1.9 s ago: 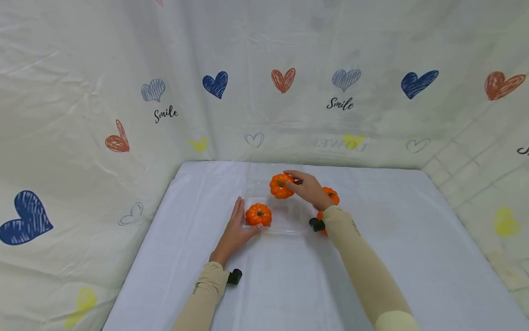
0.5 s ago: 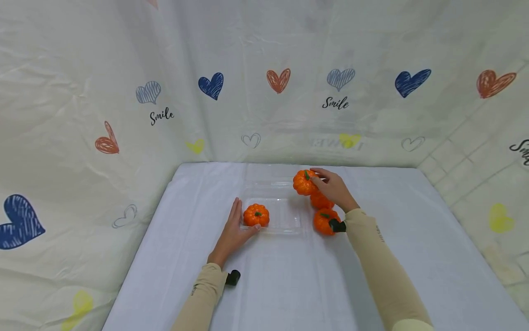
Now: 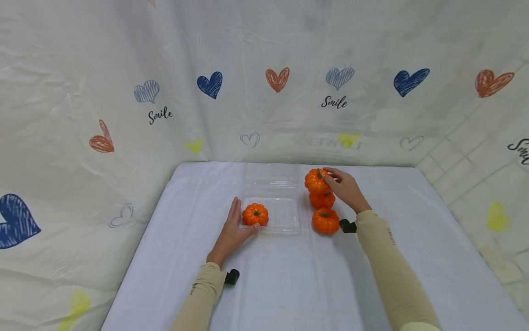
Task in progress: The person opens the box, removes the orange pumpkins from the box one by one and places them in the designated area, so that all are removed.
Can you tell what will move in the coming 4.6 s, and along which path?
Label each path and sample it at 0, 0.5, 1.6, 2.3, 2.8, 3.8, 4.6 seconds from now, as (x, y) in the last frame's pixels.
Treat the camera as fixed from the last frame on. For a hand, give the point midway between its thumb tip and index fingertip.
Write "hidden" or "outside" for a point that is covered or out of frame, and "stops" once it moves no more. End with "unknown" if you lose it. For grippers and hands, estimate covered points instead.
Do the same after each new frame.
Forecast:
small orange pumpkin: (317, 181) (328, 182) (348, 190) (349, 196) stops
right hand: (330, 172) (342, 174) (363, 183) (366, 190) (367, 192) (375, 186) (365, 172)

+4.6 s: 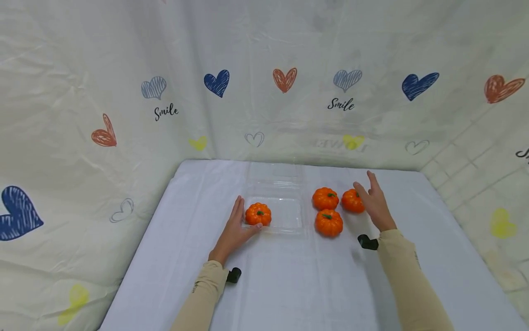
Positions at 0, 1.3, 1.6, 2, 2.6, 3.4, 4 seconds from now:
right hand: (370, 176) (324, 177) (314, 181) (302, 187) (285, 194) (270, 203) (267, 211)

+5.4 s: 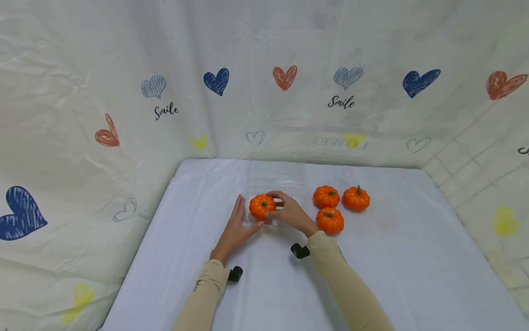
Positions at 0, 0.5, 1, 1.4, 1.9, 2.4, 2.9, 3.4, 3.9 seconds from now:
small orange pumpkin: (263, 207) (272, 202) (283, 197) (290, 196) (301, 195) (311, 195) (320, 194) (332, 196) (341, 198)
right hand: (272, 204) (281, 200) (292, 195) (301, 194) (311, 192) (323, 193) (332, 191) (344, 193) (355, 195)

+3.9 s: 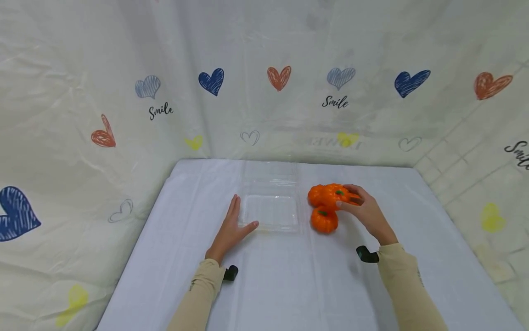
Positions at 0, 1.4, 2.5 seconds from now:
small orange pumpkin: (336, 197) (355, 209) (355, 219)
right hand: (349, 193) (367, 206) (367, 216)

